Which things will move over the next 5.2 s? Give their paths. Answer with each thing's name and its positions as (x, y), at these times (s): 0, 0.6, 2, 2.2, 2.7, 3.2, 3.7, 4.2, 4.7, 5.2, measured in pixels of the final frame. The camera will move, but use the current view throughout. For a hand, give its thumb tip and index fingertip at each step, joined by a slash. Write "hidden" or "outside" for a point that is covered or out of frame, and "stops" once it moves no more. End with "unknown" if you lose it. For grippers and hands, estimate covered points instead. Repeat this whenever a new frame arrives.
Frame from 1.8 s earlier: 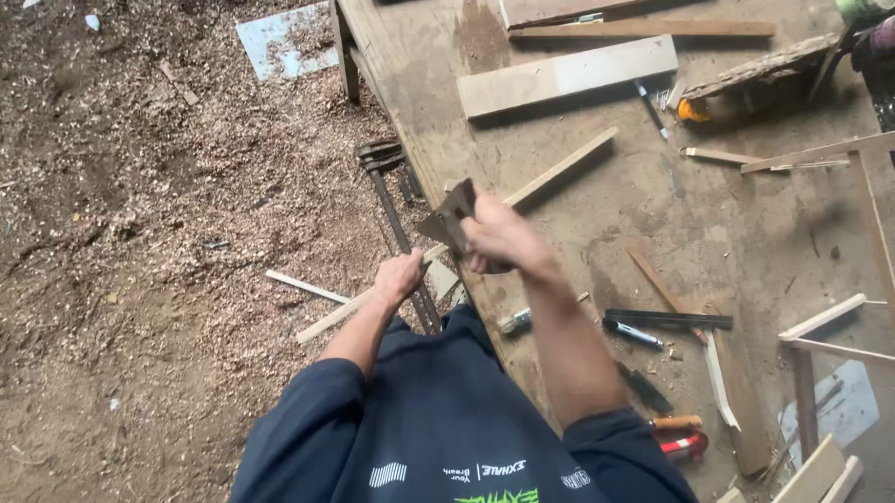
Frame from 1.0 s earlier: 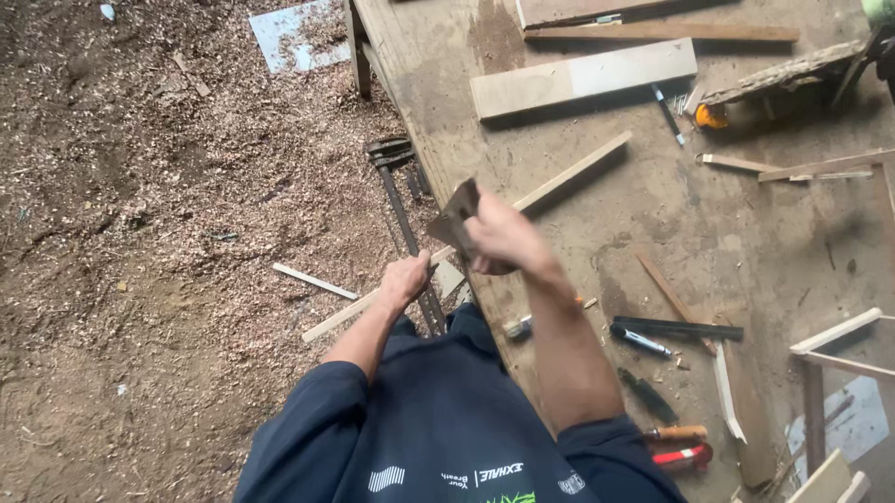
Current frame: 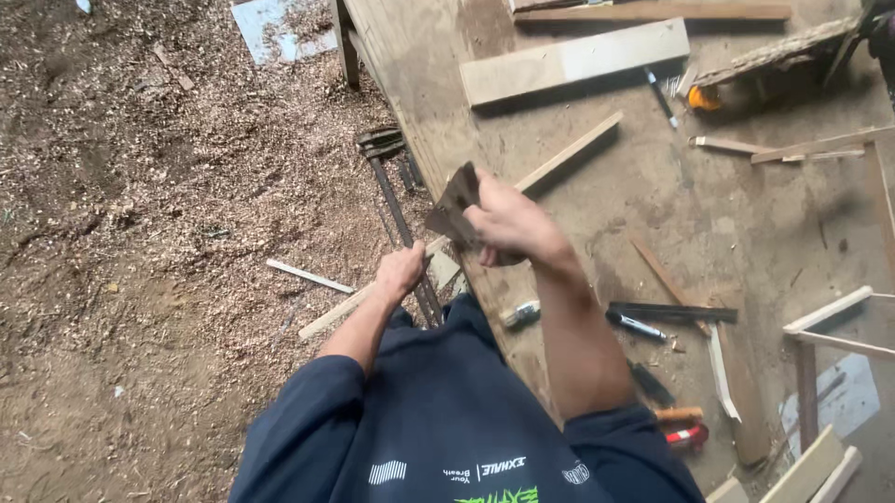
right hand: (473, 214)/(459, 195) (450, 203)/(442, 182) (442, 209)/(433, 182) (462, 233)/(452, 215) (479, 235)/(470, 206) (478, 235)/(468, 180) (474, 251)/(456, 210) (475, 240)/(465, 206) (479, 202)/(454, 186) (468, 205)/(452, 185)

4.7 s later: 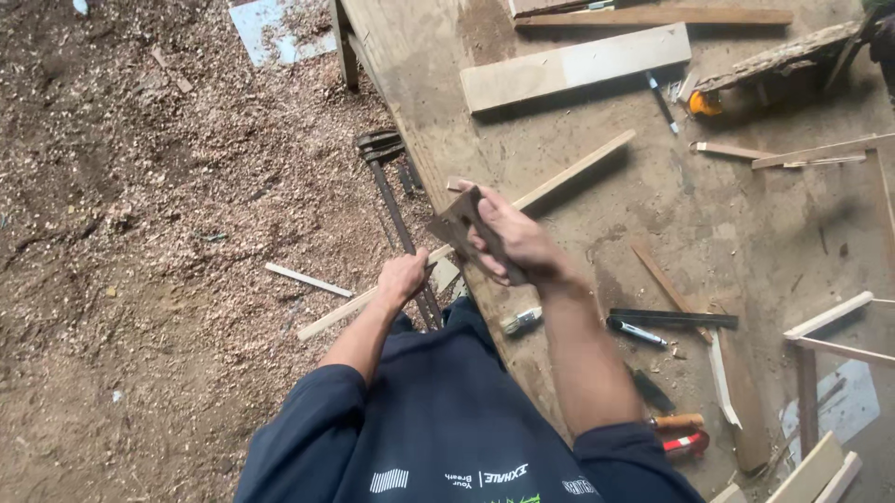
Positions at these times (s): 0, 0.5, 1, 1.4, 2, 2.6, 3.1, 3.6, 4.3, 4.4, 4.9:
hand saw with wooden handle: (454, 224) (445, 222) (441, 218) (454, 233) (466, 270) (458, 271) (460, 270) (464, 283) (450, 272) (450, 269) (462, 306)
long thin wooden strip: (467, 235) (464, 237) (463, 235) (463, 239) (473, 262) (468, 260) (469, 259) (476, 271) (461, 248) (458, 250) (463, 264)
left hand: (423, 262)/(418, 263) (427, 261)/(419, 264) (427, 263)/(419, 263) (430, 265)/(416, 265) (431, 283)/(419, 279) (428, 280)/(412, 280) (429, 282)/(412, 282) (434, 292)/(420, 290) (435, 263)/(414, 283) (435, 262)/(417, 279) (441, 274)/(424, 289)
right hand: (482, 204)/(457, 189) (471, 207)/(454, 187) (467, 203)/(455, 190) (471, 252)/(473, 242) (488, 335)/(491, 341) (483, 342)/(486, 351) (494, 330)/(493, 341) (491, 344)/(493, 348) (471, 328)/(477, 338) (473, 332)/(477, 334) (480, 355)/(489, 364)

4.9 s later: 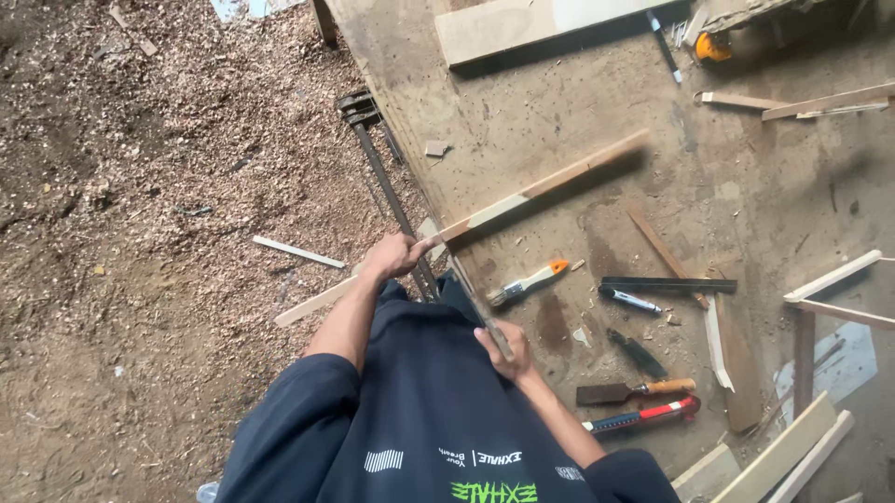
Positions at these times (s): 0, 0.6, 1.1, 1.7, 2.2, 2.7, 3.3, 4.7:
hand saw with wooden handle: (459, 274) (465, 265) (463, 252) (456, 265) (469, 268) (474, 268) (459, 257) (472, 253)
long thin wooden strip: (460, 229) (463, 223) (458, 216) (459, 230) (469, 240) (474, 241) (480, 236) (472, 228)
left hand: (437, 240)/(419, 255) (437, 235)/(424, 249) (430, 231)/(414, 247) (435, 243)/(422, 257) (445, 250)/(428, 267) (451, 252)/(429, 267) (447, 253)/(431, 273) (445, 241)/(427, 245)
right hand: (477, 325)/(486, 333) (501, 337)/(506, 349) (503, 317)/(506, 322) (490, 330)/(500, 342) (503, 327)/(506, 339) (508, 339)/(517, 350) (487, 318)/(498, 327) (507, 315)/(516, 333)

